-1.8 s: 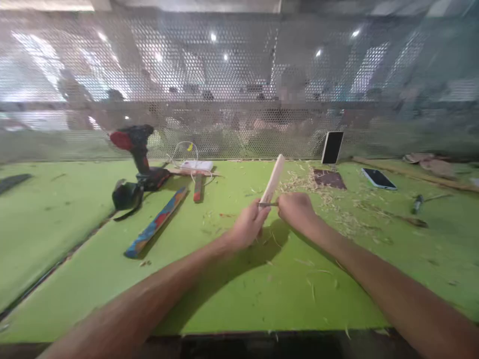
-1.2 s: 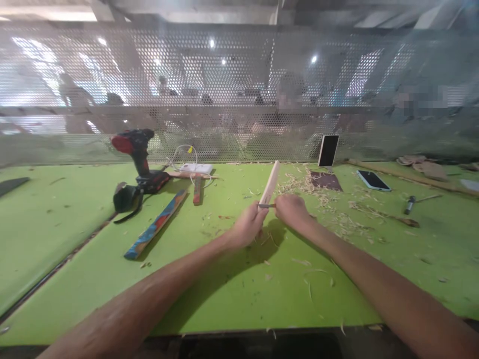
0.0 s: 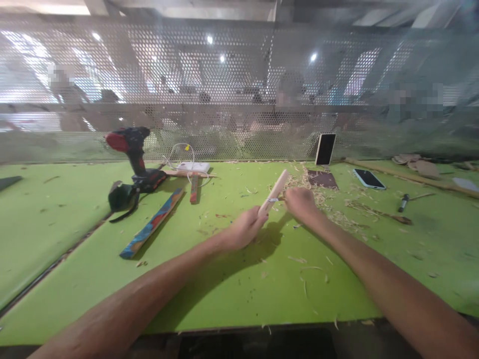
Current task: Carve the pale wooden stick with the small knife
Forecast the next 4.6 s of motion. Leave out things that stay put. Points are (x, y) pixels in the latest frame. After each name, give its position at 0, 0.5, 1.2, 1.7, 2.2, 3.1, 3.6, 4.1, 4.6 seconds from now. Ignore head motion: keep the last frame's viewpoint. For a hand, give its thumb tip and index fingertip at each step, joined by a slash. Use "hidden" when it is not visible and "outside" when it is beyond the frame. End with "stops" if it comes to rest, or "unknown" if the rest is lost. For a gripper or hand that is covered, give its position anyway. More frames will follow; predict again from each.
pale wooden stick: (272, 196) (270, 195) (269, 194) (283, 202) (269, 194) (279, 201) (269, 196) (266, 190) (253, 183)
small carving knife: (281, 198) (290, 188) (276, 197) (309, 181) (272, 198) (308, 182) (295, 182) (280, 196) (283, 193)
left hand: (271, 215)/(263, 222) (269, 209)/(264, 219) (272, 210)/(262, 219) (279, 222)/(272, 232) (266, 212)/(262, 221) (272, 221)/(265, 228) (273, 218)/(267, 214) (268, 206)/(261, 211) (265, 202)/(256, 201)
right hand: (288, 199)/(284, 204) (295, 191)/(290, 194) (284, 200)/(279, 203) (311, 187)/(309, 192) (278, 202)/(276, 208) (307, 189)/(308, 194) (278, 188)/(294, 192) (269, 198)/(280, 203) (270, 191)/(284, 201)

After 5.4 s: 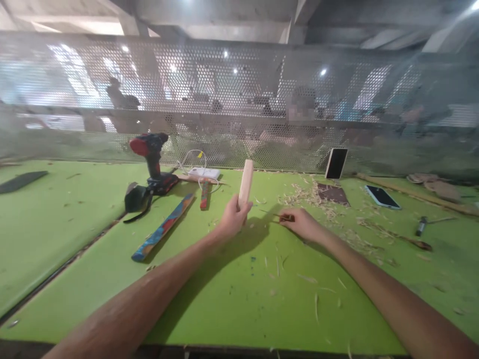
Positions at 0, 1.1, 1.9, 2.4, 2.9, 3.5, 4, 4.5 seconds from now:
pale wooden stick: (245, 186) (248, 192) (250, 191) (247, 190) (253, 194) (263, 196) (268, 205) (267, 202)
small carving knife: (283, 217) (284, 205) (281, 204) (284, 203) (285, 203) (270, 204) (288, 191) (272, 203)
left hand: (252, 202)/(245, 205) (251, 206)/(245, 209) (253, 207)/(247, 209) (250, 197)/(246, 207) (251, 201)/(249, 208) (271, 210)/(264, 211) (274, 220)/(265, 219) (268, 219)/(269, 215)
right hand: (279, 221)/(278, 224) (284, 215)/(281, 217) (282, 212)/(281, 208) (284, 212)/(284, 213) (281, 201)/(280, 205) (274, 208)/(267, 206) (294, 196)/(286, 195) (277, 208)/(270, 205)

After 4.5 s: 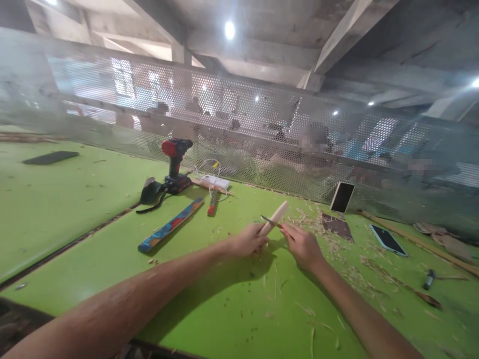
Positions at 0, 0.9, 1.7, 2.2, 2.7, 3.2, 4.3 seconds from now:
pale wooden stick: (272, 221) (273, 217) (263, 201) (265, 205) (267, 207) (267, 209) (269, 216)
small carving knife: (275, 224) (306, 222) (331, 217) (292, 231) (296, 226) (299, 218) (296, 207)
left hand: (270, 239)/(271, 236) (272, 235)/(267, 231) (253, 224)/(253, 214) (252, 226)/(253, 222) (255, 227)/(254, 224) (257, 225)/(252, 223) (262, 233)/(256, 231)
right hand: (280, 230)/(273, 226) (305, 221)/(302, 227) (318, 226)/(314, 227) (294, 232)/(293, 237) (293, 225)/(294, 232) (296, 220)/(297, 222) (291, 208)/(292, 215)

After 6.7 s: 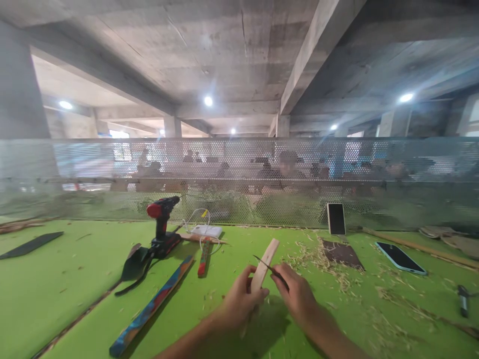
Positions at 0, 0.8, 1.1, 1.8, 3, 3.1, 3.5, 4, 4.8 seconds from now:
pale wooden stick: (263, 266) (256, 284) (255, 284) (253, 282) (247, 278) (246, 277) (248, 273) (238, 267) (245, 275)
small carving knife: (272, 270) (269, 275) (268, 273) (267, 271) (274, 266) (273, 267) (275, 259) (270, 258) (261, 257)
left hand: (274, 291)/(263, 278) (273, 296)/(264, 288) (268, 295)/(261, 286) (260, 293)/(257, 285) (248, 296)/(244, 290) (246, 296)/(242, 289) (246, 290)/(243, 285) (238, 286)/(235, 280) (251, 285)/(246, 279)
right hand: (267, 273)/(267, 278) (275, 275)/(271, 287) (276, 272)/(272, 282) (279, 270)/(275, 279) (289, 273)/(284, 277) (288, 273)/(284, 278) (286, 263)/(286, 269) unknown

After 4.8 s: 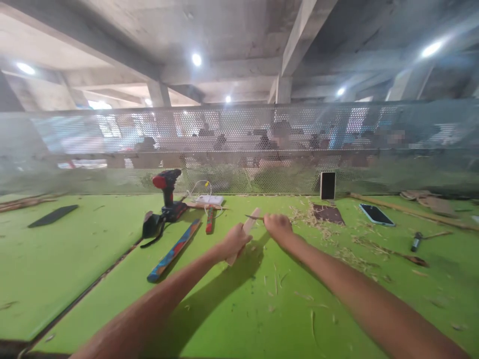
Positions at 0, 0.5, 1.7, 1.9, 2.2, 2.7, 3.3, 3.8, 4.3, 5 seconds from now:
pale wooden stick: (245, 230) (244, 222) (254, 234) stops
small carving knife: (259, 218) (293, 211) (263, 226) (264, 227) (264, 227) (263, 227) (262, 227) (262, 228) stops
left hand: (251, 237)/(246, 233) (252, 227)/(247, 225) (262, 227)/(257, 234) (261, 229)/(257, 235) (260, 230)/(257, 236) (260, 231)/(258, 235) (259, 232)/(257, 235) (257, 233)/(257, 234) (259, 233)/(258, 235) (262, 234)/(260, 235)
right hand: (269, 218)/(267, 224) (293, 215)/(290, 221) (266, 228)/(263, 233) (266, 228)/(263, 235) (266, 229)/(264, 236) stops

